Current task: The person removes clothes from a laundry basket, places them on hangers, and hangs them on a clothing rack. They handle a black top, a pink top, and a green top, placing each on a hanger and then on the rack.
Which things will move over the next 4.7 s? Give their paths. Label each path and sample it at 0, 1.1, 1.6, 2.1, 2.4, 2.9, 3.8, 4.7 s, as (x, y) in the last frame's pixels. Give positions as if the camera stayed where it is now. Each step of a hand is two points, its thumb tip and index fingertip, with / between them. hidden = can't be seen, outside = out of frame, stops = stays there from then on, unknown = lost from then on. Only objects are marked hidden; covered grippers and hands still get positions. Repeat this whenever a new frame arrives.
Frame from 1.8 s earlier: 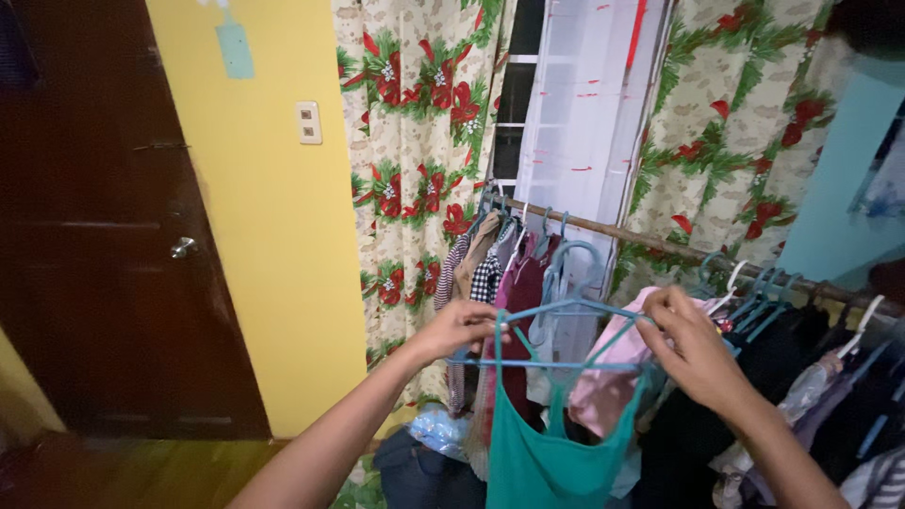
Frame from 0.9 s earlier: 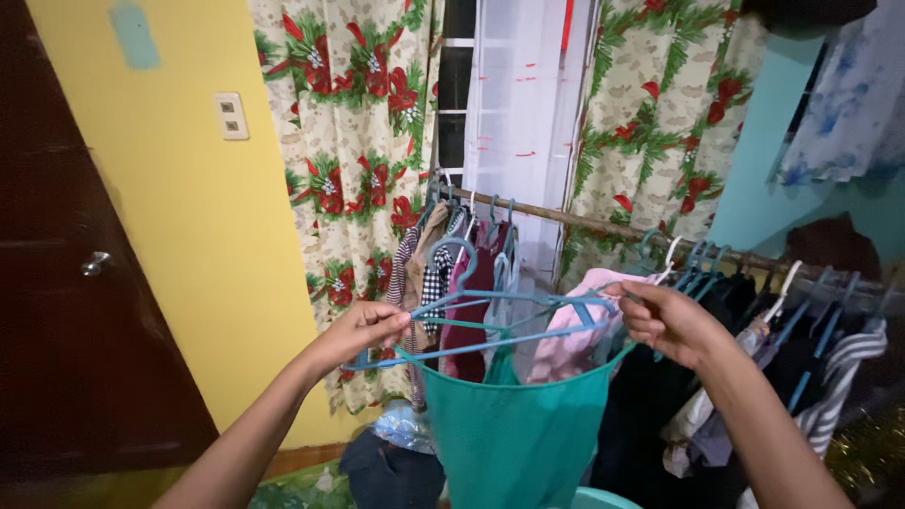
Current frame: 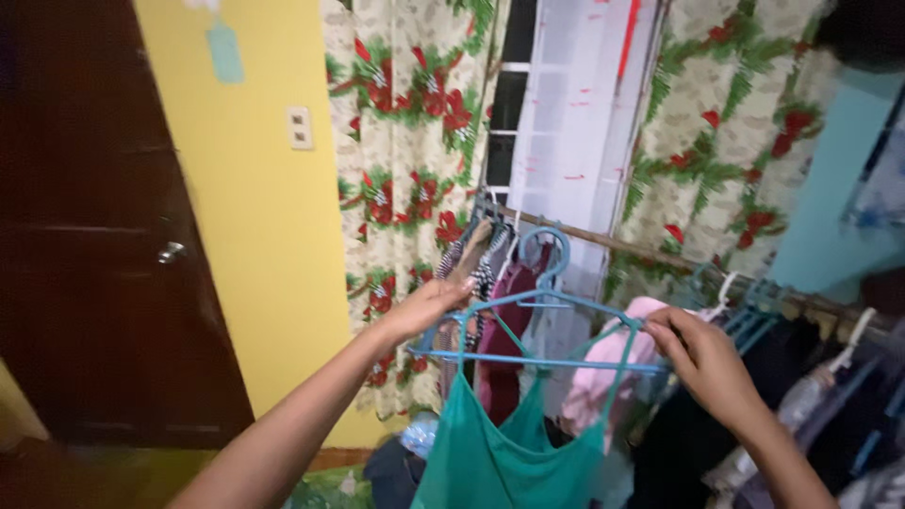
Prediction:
green tank top: (506, 467) (532, 402) (522, 425) (559, 430) (546, 431) (528, 423) (568, 433) (576, 458)
blue plastic hanger: (540, 308) (609, 198) (606, 251) (598, 259) (586, 264) (569, 270) (621, 270) (653, 296)
left hand: (471, 287)/(471, 319) (449, 370)/(446, 347) (472, 397)/(465, 366) (552, 389)/(543, 357) (542, 376)/(543, 347) (510, 380)/(518, 358) (501, 369)/(512, 355) (554, 408)/(559, 395)
right hand: (650, 329)/(649, 326) (720, 248)/(713, 253) (700, 290)/(687, 296) (614, 311)/(627, 289) (576, 299)/(585, 282) (543, 300)/(553, 291) (590, 297)/(597, 291) (586, 384)/(610, 368)

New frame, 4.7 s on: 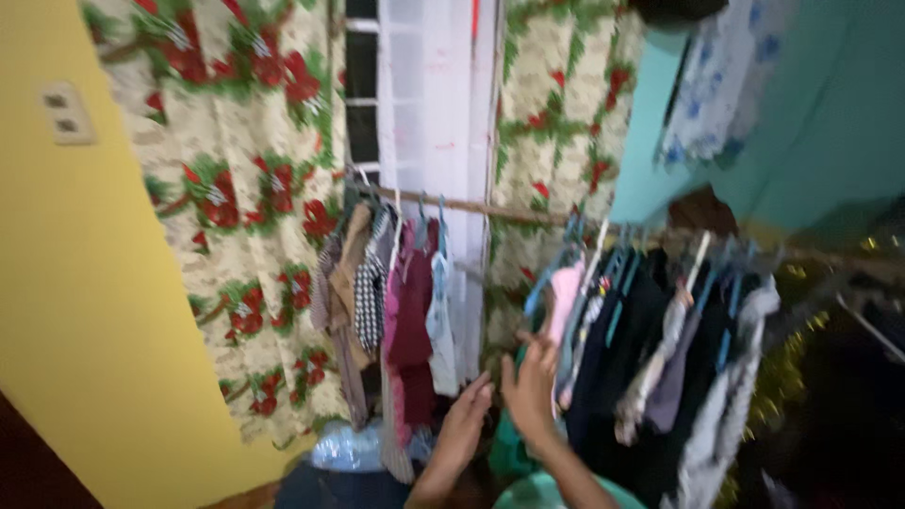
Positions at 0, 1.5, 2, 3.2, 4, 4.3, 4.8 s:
green tank top: (512, 431) (504, 412) (504, 412) hidden hidden hidden hidden
navy patterned garment: hidden outside outside (573, 387) (528, 406) (541, 423) (552, 415)
left hand: (484, 393)/(484, 377) outside outside (515, 344)/(509, 343) (521, 348)/(498, 308) (527, 391)/(487, 339) (510, 343)/(534, 349)
right hand: (509, 360)/(528, 338) outside outside (609, 283)/(608, 269) (556, 316)/(545, 329) (551, 303)/(531, 304) (574, 351)/(570, 327)

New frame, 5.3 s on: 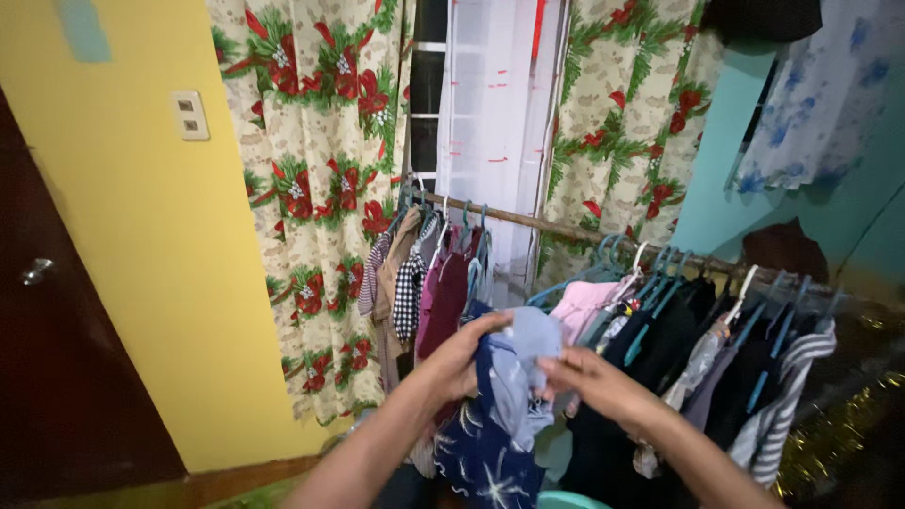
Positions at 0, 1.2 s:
navy patterned garment: (498, 410) (516, 415)
left hand: (505, 317)/(524, 329) (516, 365)/(532, 344)

